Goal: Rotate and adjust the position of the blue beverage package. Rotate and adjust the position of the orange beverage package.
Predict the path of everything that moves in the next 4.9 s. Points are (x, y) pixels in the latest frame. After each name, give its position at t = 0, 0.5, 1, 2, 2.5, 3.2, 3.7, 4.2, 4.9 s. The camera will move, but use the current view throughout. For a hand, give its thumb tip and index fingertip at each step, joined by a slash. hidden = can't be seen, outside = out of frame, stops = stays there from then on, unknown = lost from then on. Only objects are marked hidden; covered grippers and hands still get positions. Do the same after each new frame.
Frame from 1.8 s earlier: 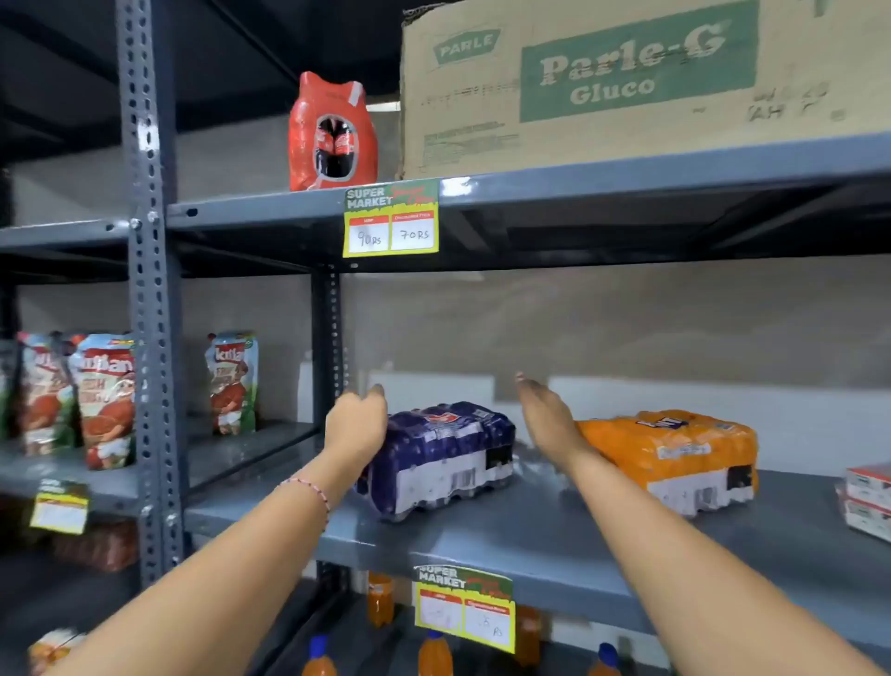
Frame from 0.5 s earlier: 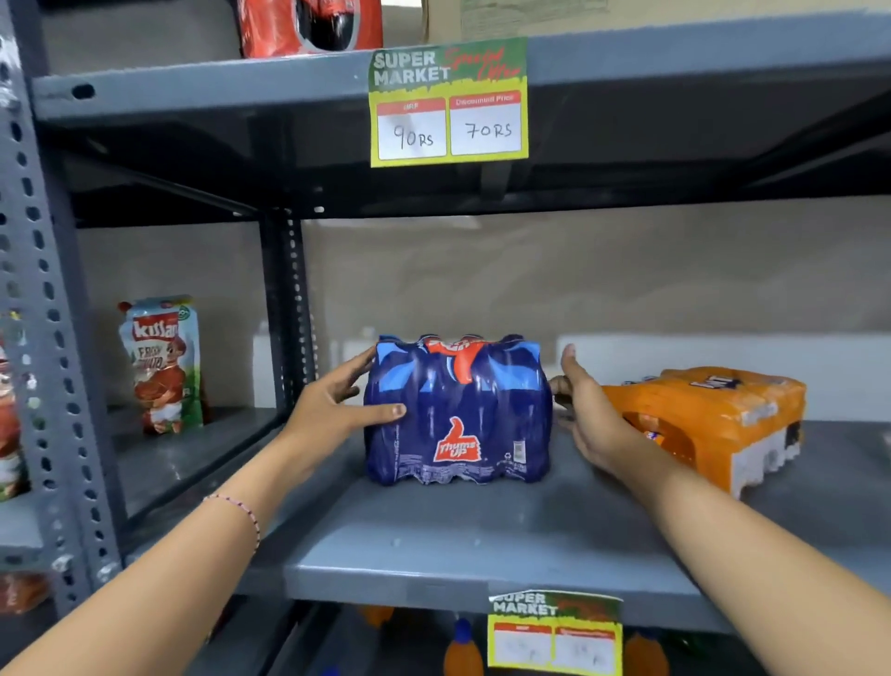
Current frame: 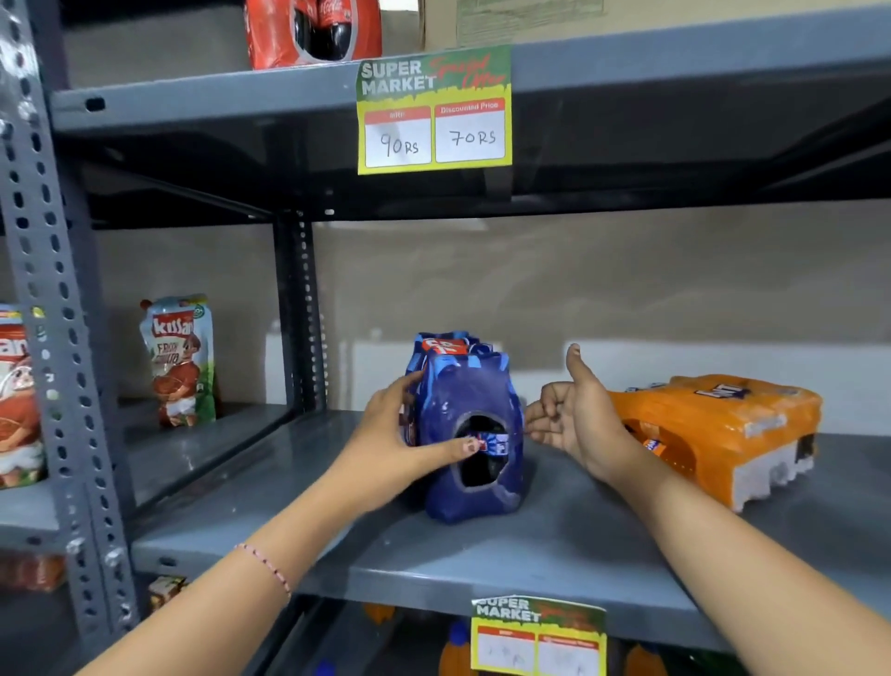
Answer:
blue Thums Up bottle pack: (465, 426) (438, 412) (443, 408) (473, 440) (372, 431) stops
orange Fanta bottle pack: (721, 435) (721, 435) (721, 435) (721, 435) (705, 441) (718, 417) (724, 422) (742, 438) (704, 422)
left hand: (479, 452)/(440, 378) (352, 399)/(349, 423) (388, 415)/(371, 408) (409, 455)/(377, 424) (683, 407)/(656, 443) (716, 447)/(659, 371) (707, 428)/(632, 375) (764, 448)/(680, 360) (654, 445)/(619, 430)
right hand: (573, 348)/(550, 412) (504, 405)/(518, 391) (488, 431)/(511, 400) (558, 463)/(560, 440) (726, 377)/(760, 396) (801, 411)/(787, 412) (865, 361)/(799, 422) (853, 360)/(805, 429) (786, 445)/(786, 424)

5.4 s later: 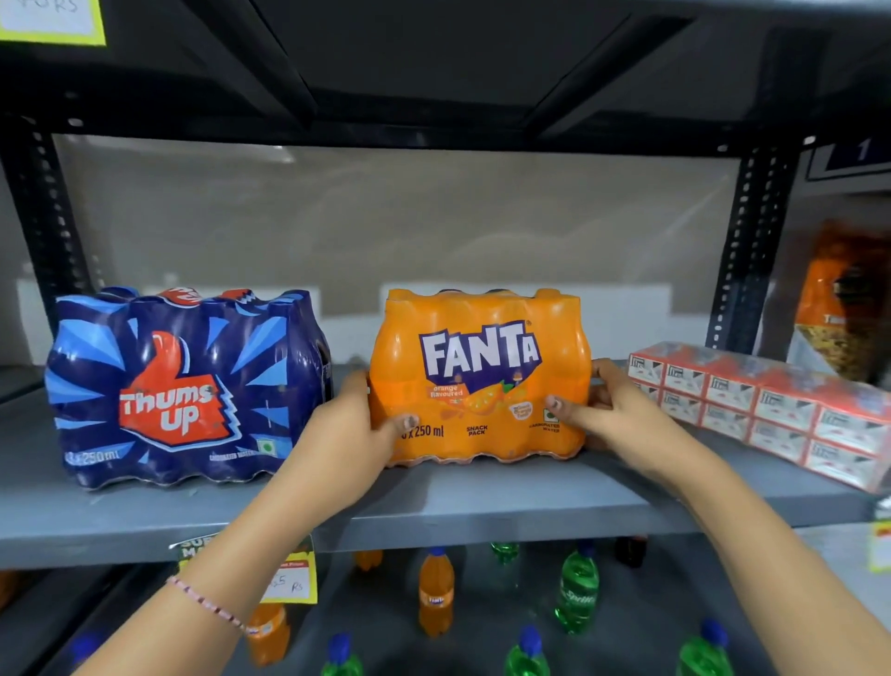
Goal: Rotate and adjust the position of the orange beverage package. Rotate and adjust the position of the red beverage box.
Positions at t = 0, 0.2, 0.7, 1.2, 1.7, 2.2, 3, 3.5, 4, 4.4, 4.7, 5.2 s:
red Maaza carton pack: (763, 410) (763, 410) (763, 410) (704, 385) (670, 379) (708, 409) (672, 381) (671, 401) (687, 399) (694, 399) (698, 397) (717, 399)
left hand: (411, 409)/(381, 384) (412, 416)/(382, 389) (402, 395)/(371, 333) (656, 316)/(634, 291) (649, 339)/(674, 365) (683, 317)/(729, 378) (657, 327)/(650, 352) (664, 347)/(648, 359) (701, 353)/(672, 364) (714, 355)/(692, 368) (719, 355)/(679, 365) (402, 370)/(379, 346)
right hand: (548, 403)/(559, 372) (554, 409)/(566, 373) (696, 319)/(712, 327) (699, 351)/(747, 351) (696, 387)/(715, 333) (728, 427)/(783, 342) (803, 369)/(771, 354) (826, 360)/(781, 356) (840, 353)/(826, 360) (860, 353)/(839, 358) (862, 354)/(843, 358) (632, 388)/(611, 375)

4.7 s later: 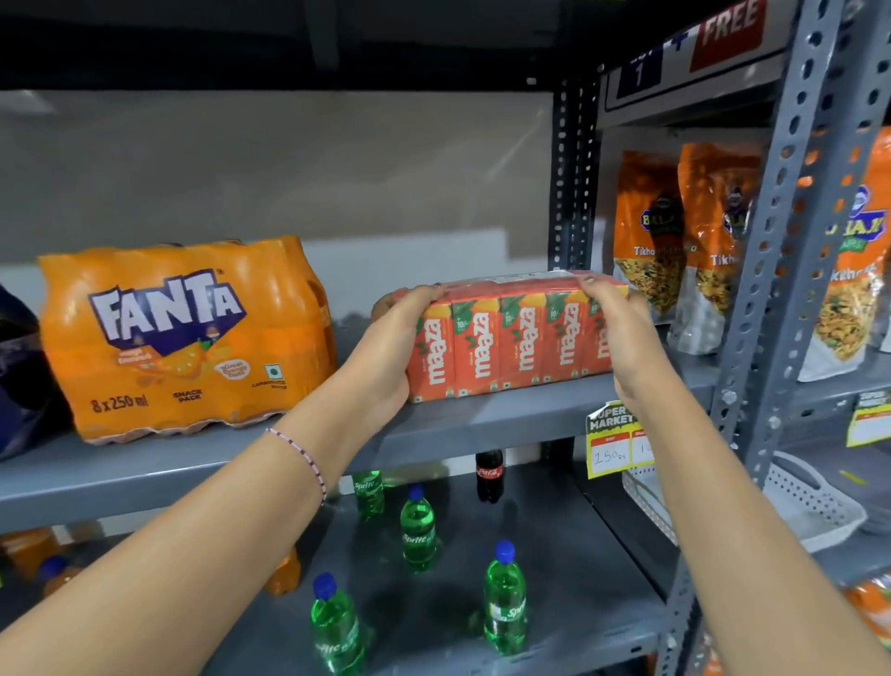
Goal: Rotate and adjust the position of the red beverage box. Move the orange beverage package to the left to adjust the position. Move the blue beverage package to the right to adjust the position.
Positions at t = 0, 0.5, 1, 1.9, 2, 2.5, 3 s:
blue Thums Up bottle pack: (20, 369) (20, 369) (20, 369) (20, 369) outside (124, 351) (135, 347)
orange Fanta bottle pack: (187, 339) (205, 337) (244, 334) (271, 331) stops
left hand: (443, 288)/(434, 303) (70, 333)/(76, 310) (124, 335)/(131, 320) outside outside outside outside
right hand: (585, 276)/(595, 284) (322, 328)/(323, 318) (336, 331)/(306, 348) (95, 394)/(79, 358) (34, 412)/(43, 366) (29, 402)/(85, 350) (45, 405)/(101, 348)

